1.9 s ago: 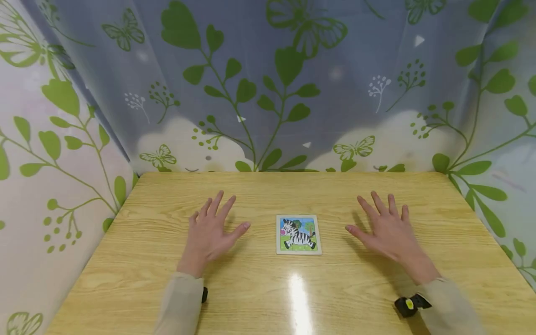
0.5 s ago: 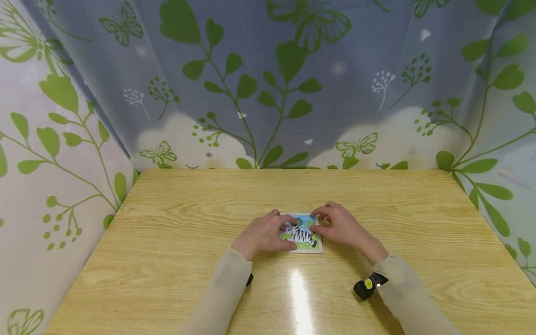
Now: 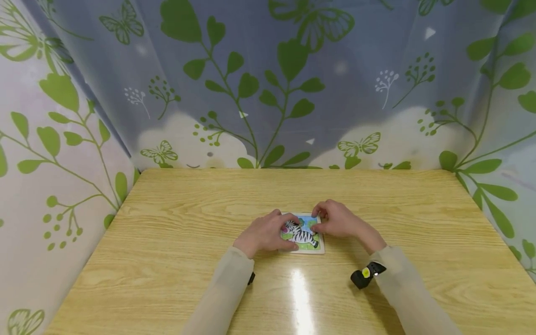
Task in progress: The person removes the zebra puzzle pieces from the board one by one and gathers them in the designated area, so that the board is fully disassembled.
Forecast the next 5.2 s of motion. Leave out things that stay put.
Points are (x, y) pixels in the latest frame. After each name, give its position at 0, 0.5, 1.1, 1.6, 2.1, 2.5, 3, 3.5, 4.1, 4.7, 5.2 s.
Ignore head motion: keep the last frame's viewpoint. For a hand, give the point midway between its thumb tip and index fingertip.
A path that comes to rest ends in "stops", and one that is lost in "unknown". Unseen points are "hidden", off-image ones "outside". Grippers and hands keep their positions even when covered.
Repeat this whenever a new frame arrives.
blue puzzle piece with green tree: (312, 221) (312, 221) (312, 221) (312, 220) (321, 215) (339, 208) (350, 205) stops
right hand: (311, 221) (311, 220) (311, 219) (312, 218) (322, 211) (339, 205) (349, 202) (348, 201) (341, 204) (319, 226) (312, 232)

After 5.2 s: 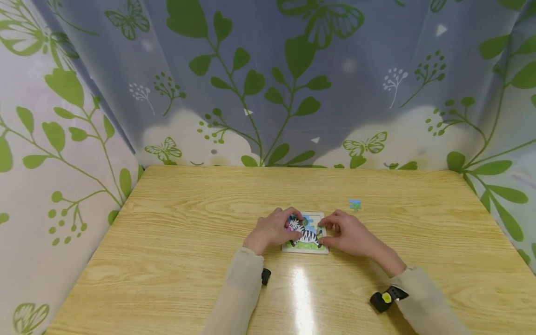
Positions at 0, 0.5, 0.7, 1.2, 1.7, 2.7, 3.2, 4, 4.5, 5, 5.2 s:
puzzle piece with zebra rump and sky: (317, 233) (316, 232) (315, 231) (313, 232) (313, 229) (374, 209) stops
left hand: (301, 224) (301, 223) (301, 223) (301, 224) (300, 224) (301, 237) stops
right hand: (316, 231) (316, 229) (316, 228) (318, 227) (319, 222) (374, 204) (373, 201) (363, 203) (338, 219) (321, 233) (317, 235)

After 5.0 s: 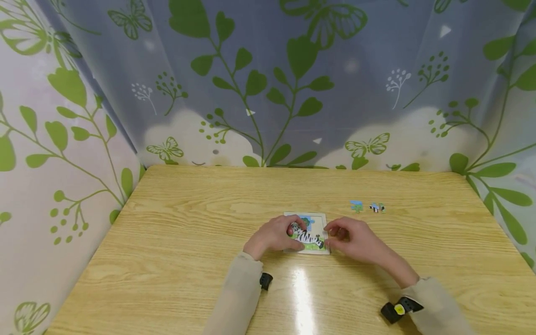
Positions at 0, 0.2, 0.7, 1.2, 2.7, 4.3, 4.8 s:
puzzle piece with zebra hind leg and grass: (320, 244) (320, 244) (319, 242) (319, 242) (357, 224) (398, 212) (396, 210)
right hand: (322, 234) (319, 236) (317, 239) (318, 238) (354, 219) (394, 204) (392, 202)

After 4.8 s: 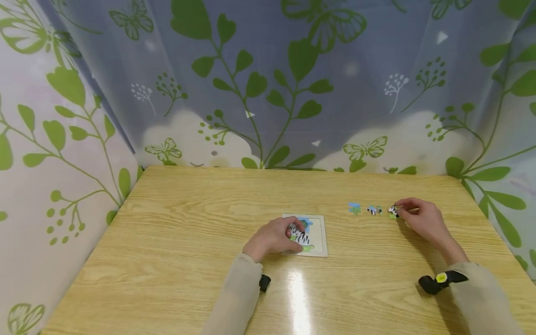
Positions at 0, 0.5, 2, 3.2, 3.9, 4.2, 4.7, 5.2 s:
blue puzzle piece with zebra ear and mane: (305, 222) (305, 222) (305, 222) (302, 223) (303, 223) (302, 222) (316, 220) (338, 221)
left hand: (301, 237) (301, 237) (296, 224) (297, 224) (297, 225) (297, 225) (297, 224) (298, 232)
right hand: (390, 205) (389, 204) (317, 219) (310, 222) (311, 221) (310, 219) (323, 218) (344, 220)

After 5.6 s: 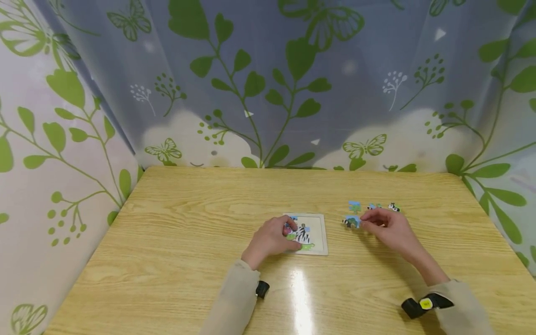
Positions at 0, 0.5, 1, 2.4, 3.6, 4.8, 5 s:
right hand: (356, 219) (359, 219) (359, 219) (309, 228) stops

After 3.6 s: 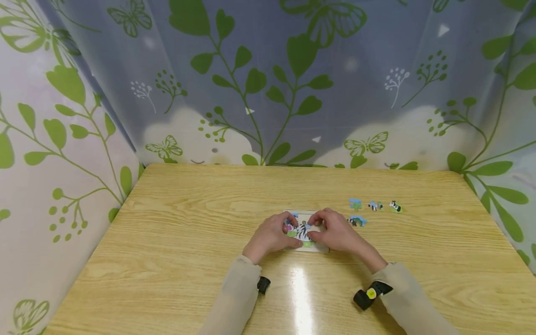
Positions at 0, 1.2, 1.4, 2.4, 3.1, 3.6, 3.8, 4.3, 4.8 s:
black and white striped puzzle piece: (304, 230) (304, 230) (304, 229) (322, 223) (360, 226) (380, 225) stops
right hand: (307, 227) (306, 227) (307, 227) (324, 219) (360, 220) (378, 219) stops

